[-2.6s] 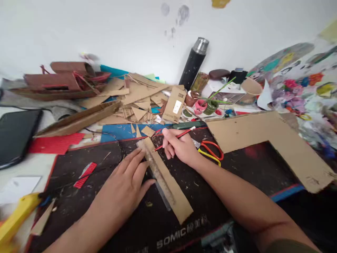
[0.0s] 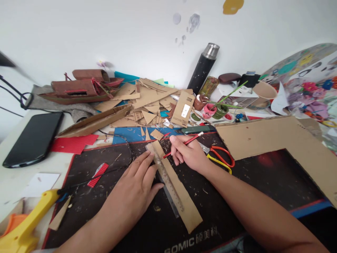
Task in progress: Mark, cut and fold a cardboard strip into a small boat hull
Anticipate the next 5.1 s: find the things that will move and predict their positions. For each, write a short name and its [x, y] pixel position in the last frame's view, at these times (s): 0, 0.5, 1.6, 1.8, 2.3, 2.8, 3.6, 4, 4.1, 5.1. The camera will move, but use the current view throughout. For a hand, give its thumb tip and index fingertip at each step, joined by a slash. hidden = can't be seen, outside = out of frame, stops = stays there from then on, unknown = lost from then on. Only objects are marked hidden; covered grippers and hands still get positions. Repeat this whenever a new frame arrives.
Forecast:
clear plastic ruler: [165, 181] [165, 180] [165, 180] [165, 180] [165, 181] [165, 180] [167, 184] [173, 194] [174, 194] [151, 210]
long cardboard strip: [175, 185] [175, 184] [175, 184] [175, 185] [175, 184] [175, 184] [176, 185] [178, 183] [177, 182] [161, 192]
left hand: [162, 182]/[158, 170] [163, 183]/[157, 170] [163, 183]/[158, 170] [164, 183]/[158, 170] [163, 183]/[157, 169] [163, 182]/[158, 169] [161, 184]/[165, 168] [187, 227]/[189, 185] [191, 228]/[188, 184] [137, 209]/[166, 194]

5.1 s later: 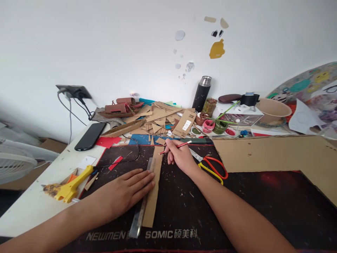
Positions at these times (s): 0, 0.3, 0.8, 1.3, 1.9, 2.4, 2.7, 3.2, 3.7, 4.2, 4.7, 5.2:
red pencil: [176, 147] [176, 147] [177, 146] [181, 143] [178, 145] [178, 146] [177, 146] [175, 149] [171, 151] stops
clear plastic ruler: [143, 196] [143, 196] [163, 179] [164, 164] stops
left hand: [133, 192]/[157, 187] [141, 196]/[156, 188] [156, 183]/[167, 175] [161, 177]/[164, 167] [158, 179]/[160, 167] [159, 179]/[162, 168] stops
right hand: [166, 137]/[166, 152] [164, 138]/[165, 152] [166, 137]/[165, 151] [172, 131]/[170, 146] [167, 136]/[167, 150] [167, 136]/[167, 150] [166, 137]/[166, 151] [163, 140]/[164, 155] [159, 143]/[161, 158] [158, 144]/[159, 158] [156, 146]/[159, 159] [156, 147]/[158, 159]

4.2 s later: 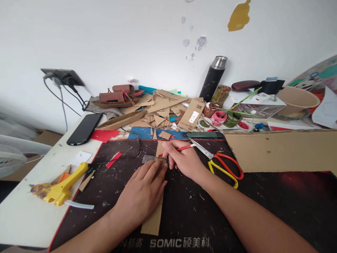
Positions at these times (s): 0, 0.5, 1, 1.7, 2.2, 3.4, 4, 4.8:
red pencil: [177, 150] [176, 150] [176, 150] [176, 150] [176, 149] [180, 150] [181, 149] [184, 146]
right hand: [163, 140]/[164, 156] [160, 142]/[163, 157] [161, 143]/[163, 156] [160, 142]/[163, 156] [161, 142]/[163, 155] [164, 142]/[171, 160] [164, 142]/[169, 158] [168, 138]/[171, 153]

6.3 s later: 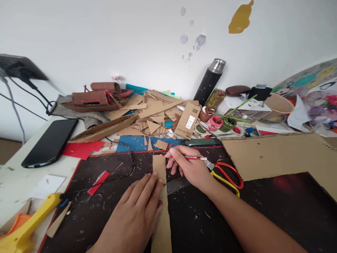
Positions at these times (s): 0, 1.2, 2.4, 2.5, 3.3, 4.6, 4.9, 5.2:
red pencil: [186, 157] [186, 158] [186, 157] [186, 157] [185, 157] [195, 154] [195, 154] [187, 155]
clear plastic ruler: [159, 190] [159, 191] [160, 191] [159, 191] [160, 190] [159, 190] [154, 181] [153, 191]
long cardboard strip: [161, 205] [161, 205] [162, 206] [162, 206] [162, 206] [171, 222] [171, 222] [172, 218]
left hand: [159, 202]/[164, 182] [159, 201]/[164, 183] [159, 200]/[164, 182] [159, 200]/[164, 182] [157, 199]/[164, 183] [143, 213]/[157, 196] [147, 205]/[153, 186] outside/[186, 235]
right hand: [170, 148]/[166, 158] [169, 148]/[166, 158] [171, 147]/[167, 157] [171, 147]/[167, 157] [170, 148]/[166, 157] [181, 144]/[173, 153] [182, 143]/[174, 152] [175, 147]/[172, 157]

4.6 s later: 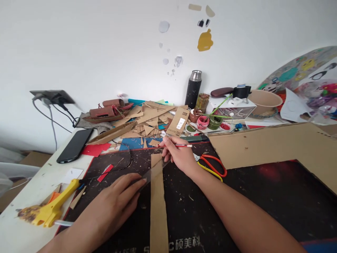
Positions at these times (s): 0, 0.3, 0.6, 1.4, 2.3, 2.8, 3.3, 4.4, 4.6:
red pencil: [176, 145] [177, 145] [172, 148] [173, 148] [177, 144] [172, 147] [171, 149] [170, 151] [169, 151]
clear plastic ruler: [149, 176] [146, 169] [143, 175] [143, 165] [177, 211] [164, 192] [143, 162] [154, 169] [154, 168]
long cardboard strip: [158, 201] [158, 201] [161, 201] [169, 196] [171, 202] [158, 188] stops
left hand: [135, 192]/[147, 181] [138, 187]/[145, 174] [157, 228]/[170, 211] [141, 172]/[143, 165] [173, 210]/[176, 205] [158, 186]/[164, 188] [137, 171]/[151, 166] [145, 174]/[155, 164] [145, 174]/[156, 164]
right hand: [162, 136]/[160, 146] [163, 135]/[161, 146] [160, 141]/[161, 150] [159, 142]/[159, 151] [163, 135]/[161, 146] [159, 140]/[158, 150] [158, 143]/[158, 153] [157, 145]/[157, 155] [156, 145]/[156, 155]

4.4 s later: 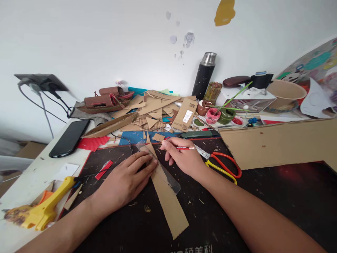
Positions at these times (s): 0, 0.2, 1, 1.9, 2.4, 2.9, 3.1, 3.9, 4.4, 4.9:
long cardboard strip: [164, 190] [164, 190] [165, 190] [164, 187] [162, 184] stops

